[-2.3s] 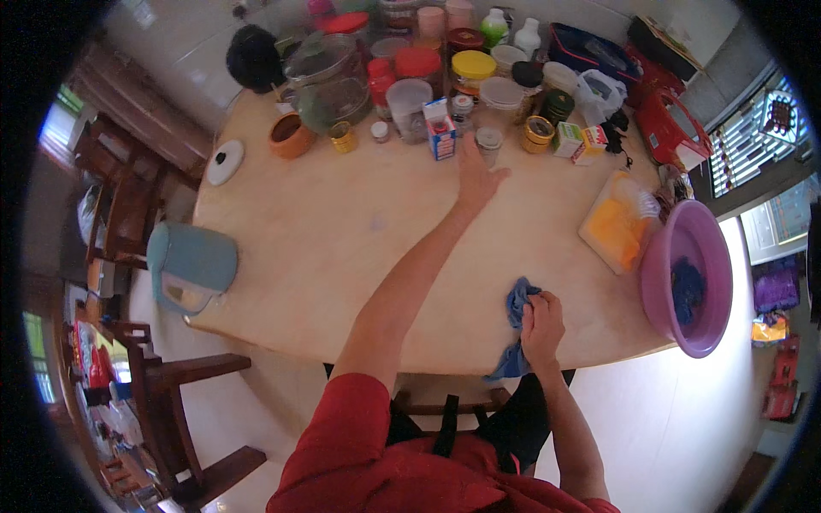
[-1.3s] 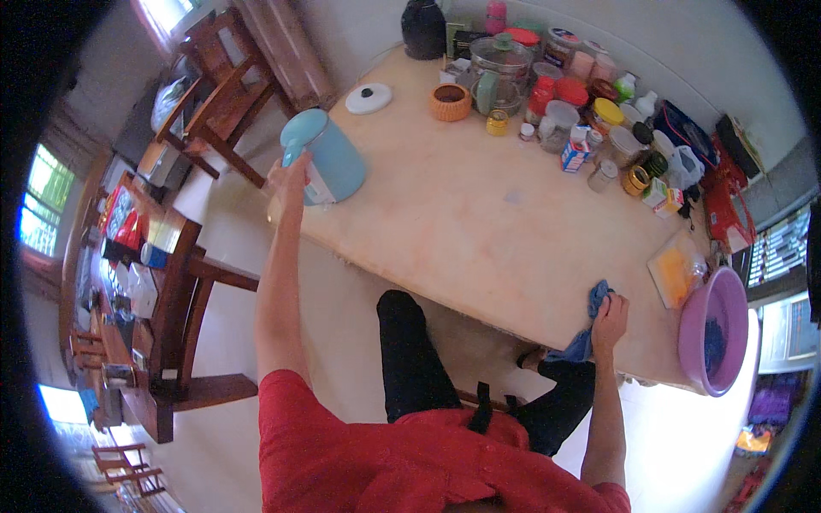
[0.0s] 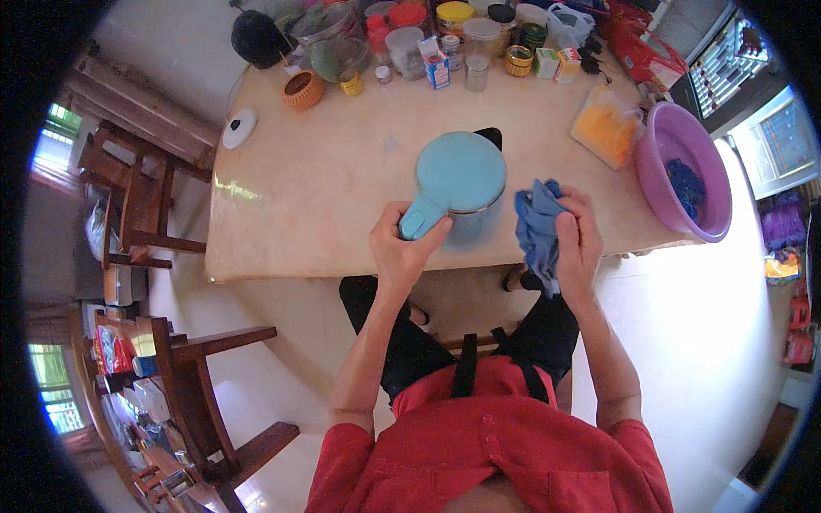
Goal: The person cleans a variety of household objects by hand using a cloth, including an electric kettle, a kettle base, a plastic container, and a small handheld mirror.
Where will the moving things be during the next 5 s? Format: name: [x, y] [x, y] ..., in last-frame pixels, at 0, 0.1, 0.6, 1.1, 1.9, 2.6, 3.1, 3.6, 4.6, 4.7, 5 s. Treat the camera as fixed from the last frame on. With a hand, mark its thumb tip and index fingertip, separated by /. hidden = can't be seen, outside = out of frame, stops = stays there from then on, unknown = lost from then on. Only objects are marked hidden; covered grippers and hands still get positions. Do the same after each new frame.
light blue electric kettle: [459, 186] [450, 186] [429, 208] [454, 171] [435, 210] [430, 203] [438, 190] [440, 183] [457, 186] [457, 186] [439, 194]
blue cleaning cloth: [539, 231] [491, 204] [467, 200] [467, 201] [446, 185] [458, 191] [472, 198] [474, 194] [534, 223] [527, 214] [460, 184]
left hand: [444, 222]/[422, 218] [438, 223]/[415, 218] [441, 222]/[424, 211] [452, 218]/[427, 211] [445, 219]/[426, 209] [429, 213]/[421, 208] [448, 221]/[427, 214] stops
right hand: [560, 215]/[554, 202] [498, 214]/[499, 185] [417, 137]/[426, 134] [488, 218]/[486, 196] [451, 203]/[444, 187] [458, 143]/[452, 125] [453, 144]/[456, 127] [481, 191]/[489, 169] [546, 188]/[535, 188] [534, 185]/[527, 181] [452, 172]/[454, 149]

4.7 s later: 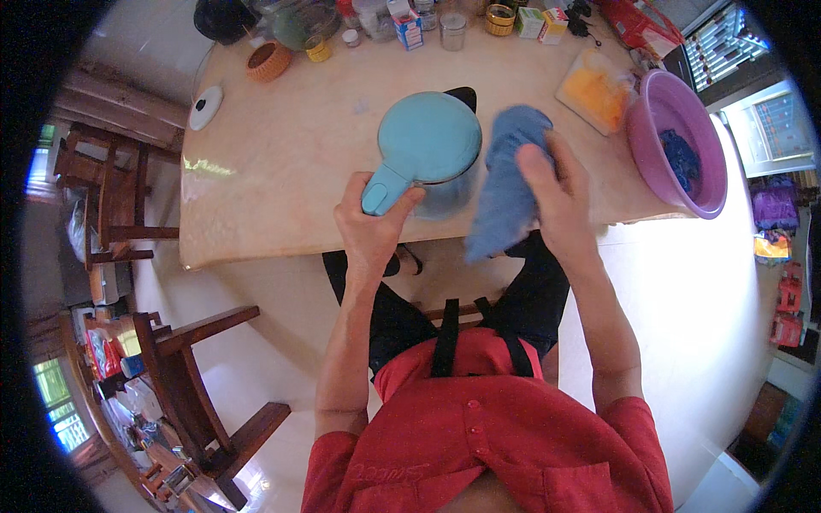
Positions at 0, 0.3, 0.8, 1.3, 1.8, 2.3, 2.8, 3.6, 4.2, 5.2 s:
light blue electric kettle: [430, 151] [409, 161] [436, 130] [451, 124] [426, 148] [406, 140] [416, 147] [420, 130] [419, 148] [420, 160]
blue cleaning cloth: [508, 182] [431, 149] [375, 174] [419, 205] [473, 167] [453, 135] [462, 164] [431, 174] [467, 141] [468, 146]
left hand: [417, 189]/[388, 190] [421, 191]/[392, 185] [407, 193]/[389, 173] [402, 179]/[385, 170] [417, 190]/[388, 186] [390, 183]/[370, 188] [382, 181]/[367, 191] [391, 176]/[374, 187] [385, 175]/[374, 190] [365, 169]/[354, 170]
right hand: [517, 150]/[509, 145] [421, 136]/[423, 110] [369, 220]/[372, 190] [371, 167]/[372, 137] [494, 161]/[488, 145] [478, 143]/[477, 118] [483, 153]/[473, 153] [396, 203]/[404, 170] [491, 106]/[467, 116] [476, 87]/[447, 108]

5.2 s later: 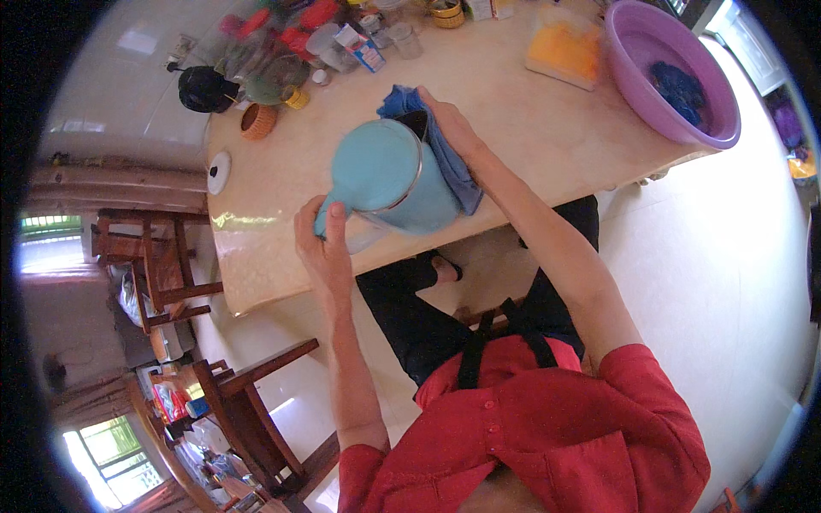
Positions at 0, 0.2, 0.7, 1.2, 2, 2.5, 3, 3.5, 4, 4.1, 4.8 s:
light blue electric kettle: [391, 177] [387, 178] [378, 194] [380, 211] [380, 214] [376, 202] [380, 200] [375, 182] [388, 158] [393, 154] [406, 141]
blue cleaning cloth: [443, 147] [437, 149] [442, 183] [371, 151] [376, 141] [455, 191] [448, 180] [444, 160] [439, 157] [442, 164] [436, 191]
left hand: [339, 201]/[337, 203] [308, 195]/[327, 199] [282, 161]/[312, 174] [281, 163]/[316, 176] [277, 169]/[309, 178] [291, 170]/[302, 176] [290, 167]/[306, 171] [287, 171]/[304, 176] [290, 176]/[319, 179] [292, 173]/[322, 176] [339, 178]/[334, 175]
right hand: [427, 89]/[413, 117] [427, 94]/[413, 127] [467, 171]/[444, 173] [358, 136]/[368, 150] [389, 133]/[375, 137] [455, 182]/[448, 191] [429, 152]/[417, 141] [444, 170]/[436, 168] [442, 143]/[429, 141] [431, 172]/[423, 160] [423, 224]/[410, 213]

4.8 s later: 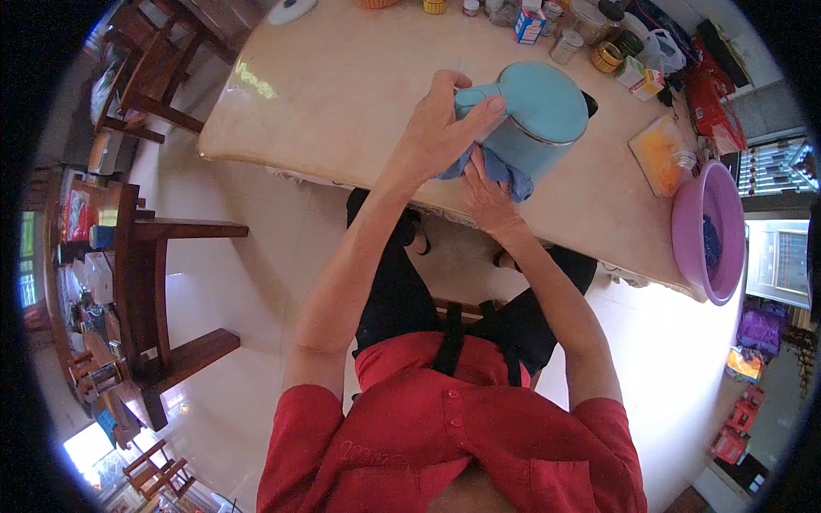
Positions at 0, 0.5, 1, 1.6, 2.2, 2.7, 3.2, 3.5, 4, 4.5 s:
light blue electric kettle: [532, 118] [546, 120] [526, 127] [533, 118] [542, 136] [555, 140] [517, 133] [546, 135] [523, 132] [536, 144]
blue cleaning cloth: [500, 172] [539, 183] [441, 232] [428, 123] [488, 142] [518, 119] [470, 146] [526, 98] [479, 145] [549, 99]
left hand: [490, 99]/[464, 91] [535, 130]/[500, 120] [437, 221]/[460, 218] [413, 116]/[432, 102] [503, 143]/[501, 114] [529, 130]/[526, 87] [489, 133]/[493, 126] [522, 112]/[523, 88] [481, 113]/[494, 115] [530, 101]/[536, 77]
right hand: [468, 190]/[462, 173] [498, 193]/[496, 179] [444, 259]/[436, 233] [507, 147]/[490, 129] [557, 175]/[512, 172] [575, 176]/[529, 165] [559, 184]/[504, 183] [566, 191]/[506, 185] [562, 190]/[500, 184] [556, 193]/[507, 178]

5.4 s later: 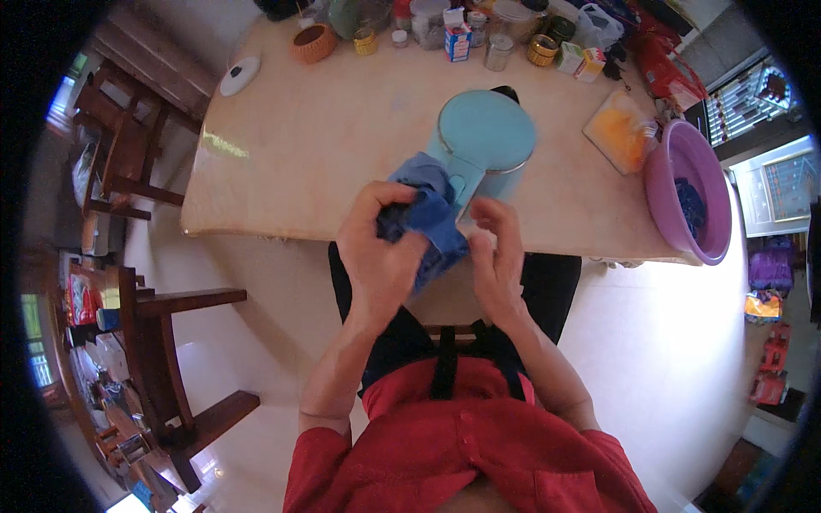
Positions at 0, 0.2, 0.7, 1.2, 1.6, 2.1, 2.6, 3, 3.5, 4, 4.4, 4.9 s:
light blue electric kettle: [480, 144] [480, 144] [468, 115] [473, 152] [489, 144] [485, 145] [480, 149] [475, 150] [475, 150] [473, 149] [478, 148] [466, 156]
blue cleaning cloth: [423, 218] [540, 227] [469, 141] [473, 139] [499, 201] [506, 143] [507, 193] [545, 171] [531, 202] [527, 144] [532, 191] [495, 144]
left hand: [416, 223]/[412, 197] [522, 250]/[533, 220] [469, 190]/[438, 159] [475, 185]/[441, 164] [476, 184]/[439, 166] [461, 179]/[423, 167] [457, 175]/[418, 165] [462, 176]/[425, 163] [459, 191]/[422, 174] [466, 195]/[427, 176] [479, 186]/[436, 162] [487, 192]/[450, 174]
right hand: [476, 232]/[486, 195] [530, 253]/[548, 208] [480, 168]/[482, 122] [466, 106]/[469, 85] [505, 194]/[522, 173] [509, 105]/[491, 112] [491, 203]/[495, 197] [546, 190]/[566, 163] [519, 207]/[515, 181] [511, 128]/[516, 118] [536, 172]/[535, 165] [442, 104]/[445, 93]

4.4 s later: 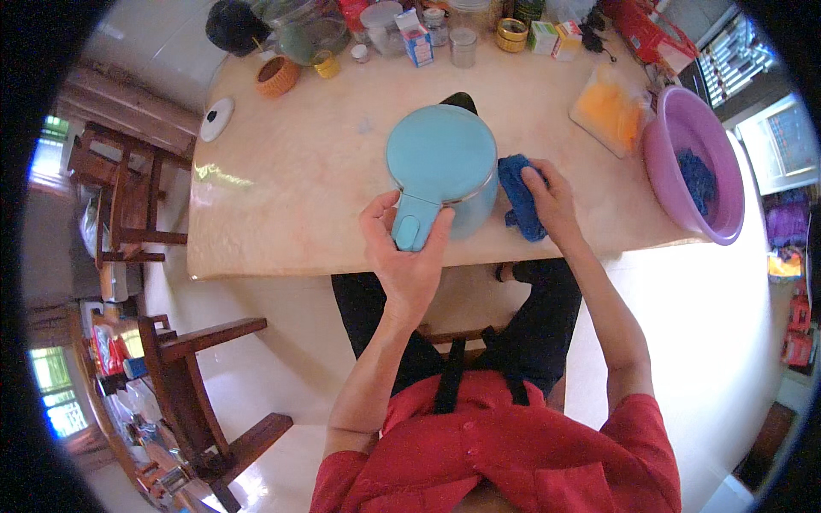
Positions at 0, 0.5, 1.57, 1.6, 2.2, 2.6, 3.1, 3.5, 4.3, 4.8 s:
light blue electric kettle: [443, 169] [438, 177] [452, 158] [445, 162] [458, 173] [466, 198] [438, 169] stops
blue cleaning cloth: [521, 195] [461, 162] [516, 196] [509, 202] [445, 277] [428, 308] [292, 229] [245, 185] [237, 110] [241, 117]
left hand: [448, 213]/[399, 195] [460, 215]/[419, 203] [462, 208]/[418, 198] [456, 211]/[412, 201] [481, 223]/[433, 203] [492, 271]/[464, 240] [249, 242]/[258, 243] [258, 241]/[256, 242] [228, 146]/[217, 140] [230, 135]/[214, 124]
right hand: [521, 175]/[521, 166] [395, 130]/[398, 116] [493, 211]/[518, 193] [489, 212]/[510, 194] [453, 291]/[466, 268] [423, 315]/[429, 289] [285, 227]/[301, 223] [240, 172]/[254, 168] [236, 118]/[232, 104] [245, 106]/[250, 100]

